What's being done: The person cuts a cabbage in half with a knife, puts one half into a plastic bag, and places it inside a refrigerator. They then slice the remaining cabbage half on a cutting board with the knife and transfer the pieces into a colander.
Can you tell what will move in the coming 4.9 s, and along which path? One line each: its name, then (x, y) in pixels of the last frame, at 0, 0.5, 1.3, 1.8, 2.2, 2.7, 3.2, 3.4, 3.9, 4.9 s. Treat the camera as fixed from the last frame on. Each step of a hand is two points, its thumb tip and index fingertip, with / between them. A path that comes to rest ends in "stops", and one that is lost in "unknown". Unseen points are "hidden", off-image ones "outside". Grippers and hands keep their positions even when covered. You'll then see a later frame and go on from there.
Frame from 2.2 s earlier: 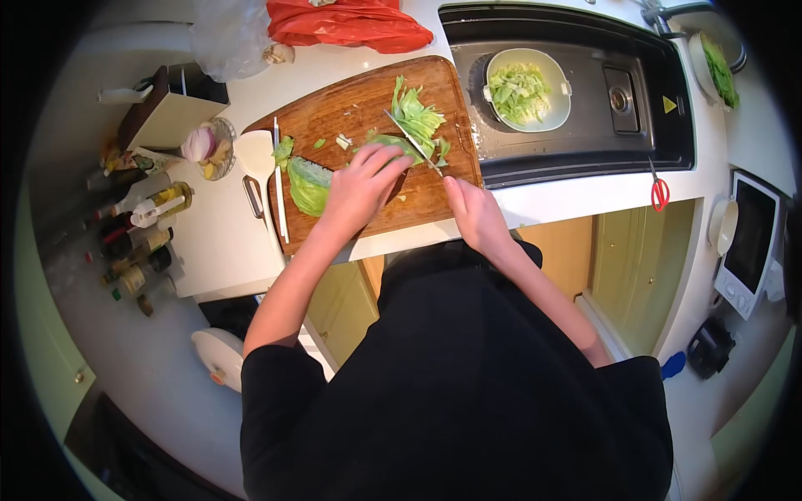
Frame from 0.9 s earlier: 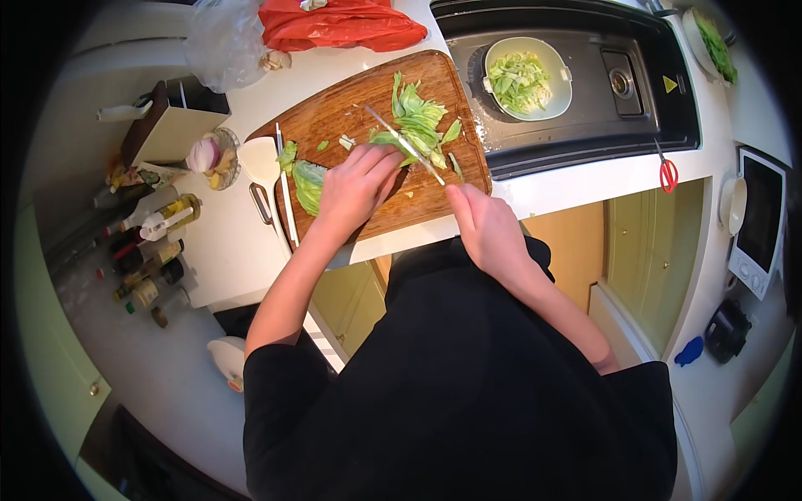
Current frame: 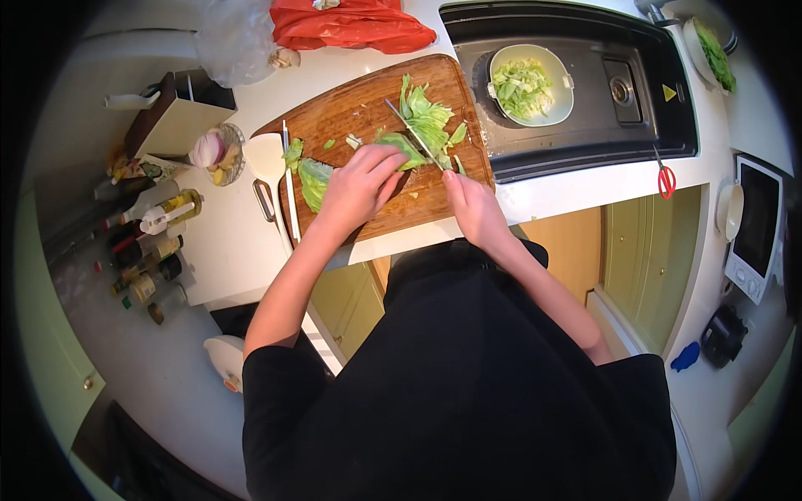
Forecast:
kitchen knife: (419, 139) (409, 160) (402, 158) (405, 149) (405, 146) (402, 167) (400, 148) (405, 148) (394, 162) (401, 148)
left hand: (399, 175)/(403, 159) (398, 176)/(399, 161) (393, 176)/(393, 161) (398, 175)/(399, 160) (391, 175)/(395, 161) (390, 175)/(392, 162) (393, 176)/(397, 161) (387, 175)/(388, 157) stops
right hand: (448, 175)/(451, 193) (447, 204)/(462, 221) (438, 200)/(451, 217) (433, 187)/(445, 208) (435, 192)/(441, 208) (435, 213)/(451, 229) (428, 182)/(439, 201) (433, 184)/(436, 203) (427, 208)/(443, 223) (430, 191)/(434, 205)

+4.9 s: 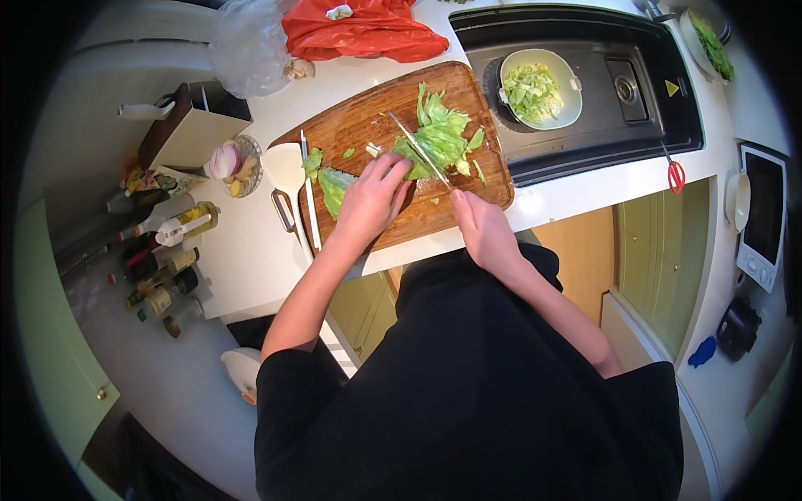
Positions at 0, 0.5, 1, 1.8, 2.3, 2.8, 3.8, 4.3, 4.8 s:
kitchen knife: (424, 154) (417, 172) (414, 151) (413, 169) (417, 154) (408, 173) (409, 172) (406, 159) (408, 159)
green cabbage wedge: (407, 158) (404, 159) (402, 160) (403, 161) (401, 163) (396, 166) (393, 164) (393, 163) (388, 174)
left hand: (408, 184)/(409, 166) (408, 183)/(406, 168) (407, 183)/(407, 167) (402, 185)/(402, 171) (403, 186)/(404, 171) (404, 185)/(402, 175) (402, 188)/(402, 176) (404, 187)/(405, 174) (362, 211)/(365, 201)
right hand: (454, 196)/(457, 210) (449, 214)/(464, 230) (444, 186)/(450, 204) (446, 209)/(461, 230) (446, 188)/(450, 207) (442, 213)/(456, 230) (441, 211)/(454, 230) (436, 192)/(448, 209) (441, 191)/(448, 211)

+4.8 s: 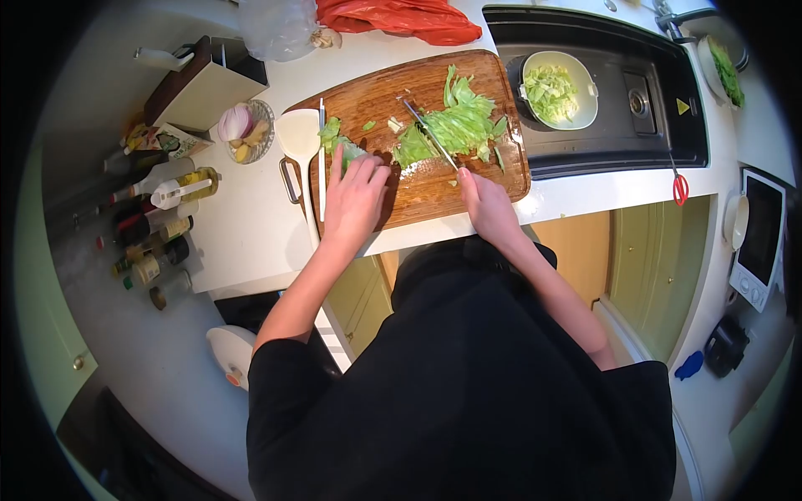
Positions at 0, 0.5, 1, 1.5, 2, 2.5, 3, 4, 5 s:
kitchen knife: (432, 137) (430, 151) (438, 149) (433, 149) (428, 137) (430, 152) stops
left hand: (381, 183)/(386, 172) (426, 164)/(424, 151) (430, 165)/(434, 152) (429, 166)/(430, 154) (430, 164)/(431, 152) (424, 166)/(425, 157) (424, 165)/(425, 155) (426, 166)/(424, 158) (423, 166)/(421, 160)
right hand: (464, 171)/(466, 193) (464, 189)/(475, 210) (466, 182)/(477, 205) (469, 188)/(478, 209) (460, 169)/(467, 187) (465, 187)/(478, 209) (467, 186)/(481, 212) (461, 182)/(474, 207) (459, 180)/(474, 206)

